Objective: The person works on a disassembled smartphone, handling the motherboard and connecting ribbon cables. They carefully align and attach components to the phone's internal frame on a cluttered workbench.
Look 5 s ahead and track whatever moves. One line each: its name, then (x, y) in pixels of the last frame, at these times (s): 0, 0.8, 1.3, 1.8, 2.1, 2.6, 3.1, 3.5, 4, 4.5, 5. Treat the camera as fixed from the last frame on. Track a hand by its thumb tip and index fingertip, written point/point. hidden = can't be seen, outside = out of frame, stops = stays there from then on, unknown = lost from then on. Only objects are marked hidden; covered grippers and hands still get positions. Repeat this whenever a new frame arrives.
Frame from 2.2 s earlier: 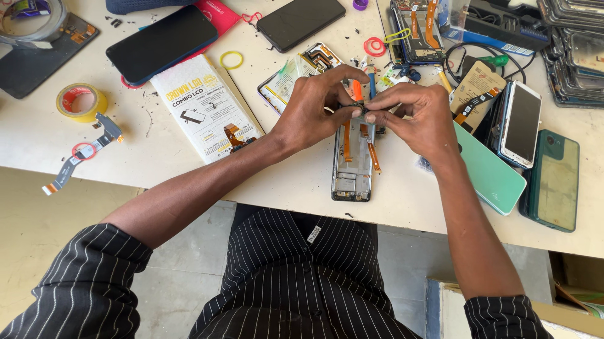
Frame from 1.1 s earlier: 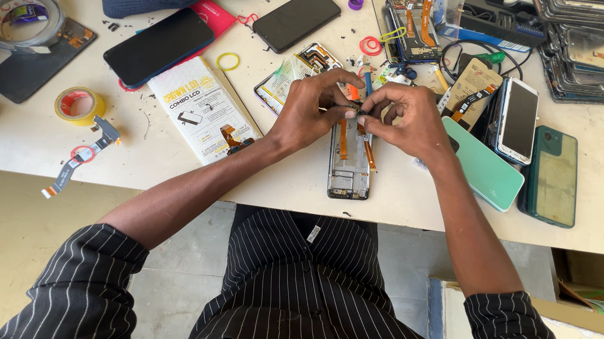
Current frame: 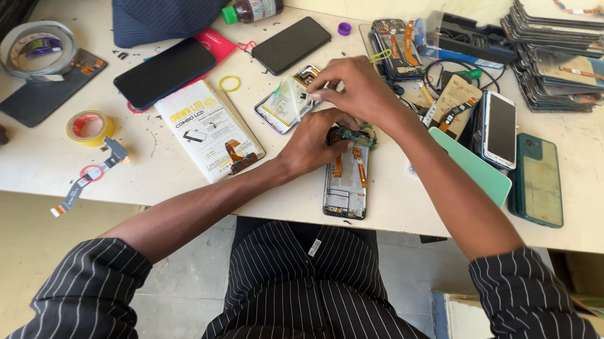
left hand: (351, 145)/(353, 130) (350, 146)/(356, 128) (352, 145)/(354, 126) (352, 135)/(350, 121) (354, 132)/(350, 127) (355, 132)/(351, 125) (351, 143)/(346, 122) (352, 136)/(350, 127) (352, 138)/(351, 124) (350, 142)/(348, 118) (351, 136)/(353, 120)
right hand: (315, 99)/(311, 89) (297, 86)/(300, 81) (367, 109)/(366, 107) (362, 116)/(361, 117) (358, 115)/(356, 115) (358, 117)/(356, 118) (360, 116)/(361, 119) (361, 114)/(361, 117) stops

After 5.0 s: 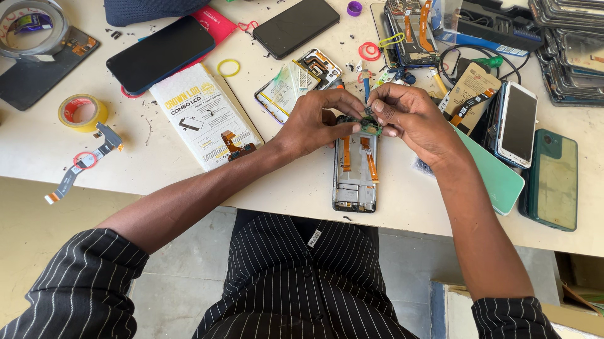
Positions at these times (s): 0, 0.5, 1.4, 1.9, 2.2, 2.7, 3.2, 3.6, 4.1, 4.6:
left hand: (356, 128)/(359, 111) (350, 129)/(343, 117) (349, 128)/(341, 125) (351, 127)/(343, 122) (360, 123)/(354, 108) (359, 122)/(355, 113) (354, 118)/(350, 112) (355, 116)/(350, 110) (356, 118)/(353, 113) (354, 119)/(354, 115)
right hand: (373, 104)/(371, 107) (372, 107)/(370, 108) (376, 105)/(373, 106) (378, 103)/(374, 106) (376, 101)/(373, 103) (364, 105)/(362, 108) (367, 112)/(362, 103) (361, 115)/(361, 102) (365, 107)/(366, 98) (364, 112)/(365, 104)

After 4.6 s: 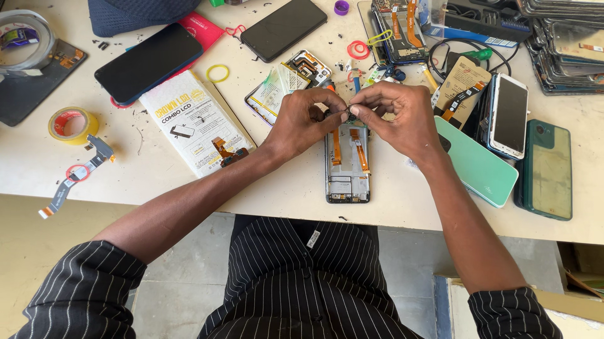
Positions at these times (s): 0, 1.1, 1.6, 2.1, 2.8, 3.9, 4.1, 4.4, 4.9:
right hand: (353, 111)/(354, 102) (353, 110)/(354, 100) (353, 111)/(353, 101) (351, 127)/(353, 111) (352, 119)/(354, 105) (351, 117)/(354, 107) (352, 118)/(355, 106) (351, 120)/(354, 106) (350, 123)/(354, 108)

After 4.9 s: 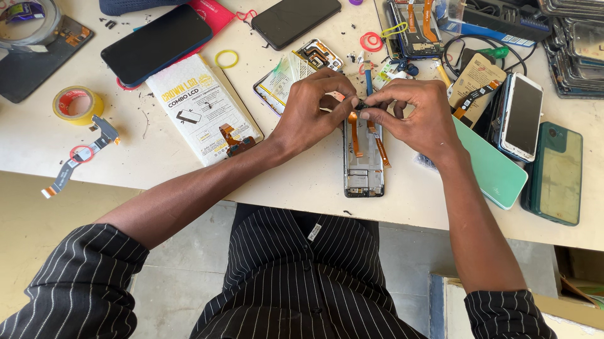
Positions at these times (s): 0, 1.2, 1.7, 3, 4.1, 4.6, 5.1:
left hand: (354, 101)/(353, 100) (355, 101)/(355, 101) (352, 102)/(355, 101) (362, 115)/(356, 86) (352, 105)/(353, 97) (354, 106)/(355, 97) (356, 109)/(355, 92)
right hand: (362, 117)/(367, 102) (361, 111)/(370, 100) (362, 113)/(368, 100) (369, 105)/(371, 92) (372, 105)/(370, 94) (370, 106)/(369, 96) (370, 110)/(372, 91)

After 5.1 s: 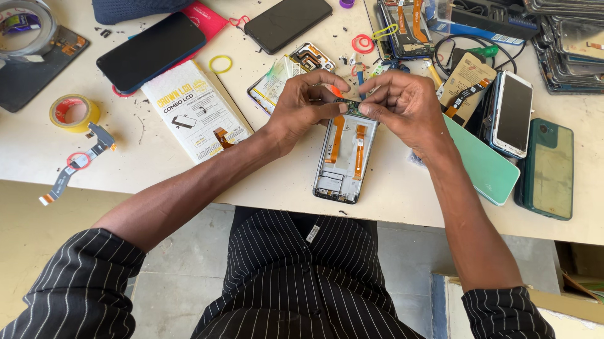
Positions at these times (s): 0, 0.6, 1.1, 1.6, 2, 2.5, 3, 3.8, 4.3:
phone frame with orange ribbon cables: (345, 154) (349, 155) (367, 117) (372, 95) (367, 147) (370, 165) (365, 162) (375, 153) (328, 138)
small green circuit board: (354, 109) (356, 110) (337, 84) (326, 89) (338, 177) (337, 191) (341, 186) (330, 170) (343, 93)
black plastic speaker cover: hidden hidden hidden hidden hidden hidden (317, 72) (342, 56) (369, 67)
left hand: (346, 110)/(346, 93) (345, 110)/(346, 94) (330, 96)/(342, 73) (320, 102)/(328, 70) (359, 170)/(374, 133) (357, 183)/(380, 140) (365, 172)/(381, 139) (356, 173)/(373, 135) (339, 108)/(345, 103)
right hand: (361, 110)/(362, 92) (369, 114)/(361, 101) (370, 89)/(358, 76) (387, 86)/(389, 55) (371, 127)/(364, 94) (352, 94)/(347, 79) (316, 90)/(320, 82) (362, 55)/(353, 49) (385, 52)/(378, 38)

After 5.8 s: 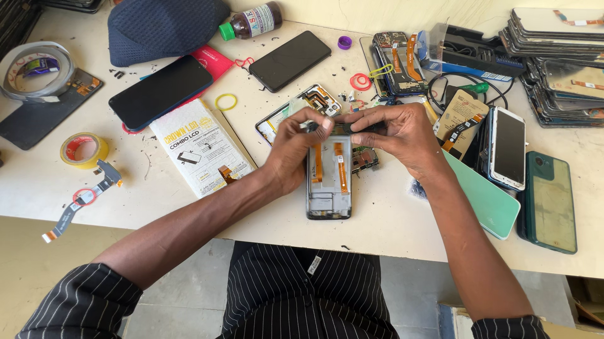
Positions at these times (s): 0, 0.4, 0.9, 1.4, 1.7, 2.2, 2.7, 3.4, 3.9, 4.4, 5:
small green circuit board: (335, 132) (327, 129) (336, 136) (345, 141) (344, 143) hidden hidden hidden hidden hidden hidden
black plastic speaker cover: (345, 125) (345, 123) (342, 129) (369, 103) (343, 119) (345, 128) (342, 129) (341, 131) (340, 134) (346, 133) (348, 130)
left hand: (332, 125)/(327, 131) (311, 103)/(336, 118) (318, 107)/(344, 116) (333, 125)/(336, 127) (335, 124)/(337, 131) (338, 139)/(340, 128) (329, 136)/(346, 125) (316, 112)/(341, 122) (332, 125)/(343, 123) (338, 130)/(343, 121) (340, 129)/(339, 123)
right hand: (355, 142)/(352, 126) (354, 142)/(349, 127) (336, 142)/(338, 127) (369, 113)/(372, 89) (355, 130)/(356, 108) (353, 140)/(352, 124) (352, 141)/(352, 129) (352, 142)/(354, 131) (350, 147)/(346, 137) (360, 145)/(358, 138) (353, 140)/(353, 136)

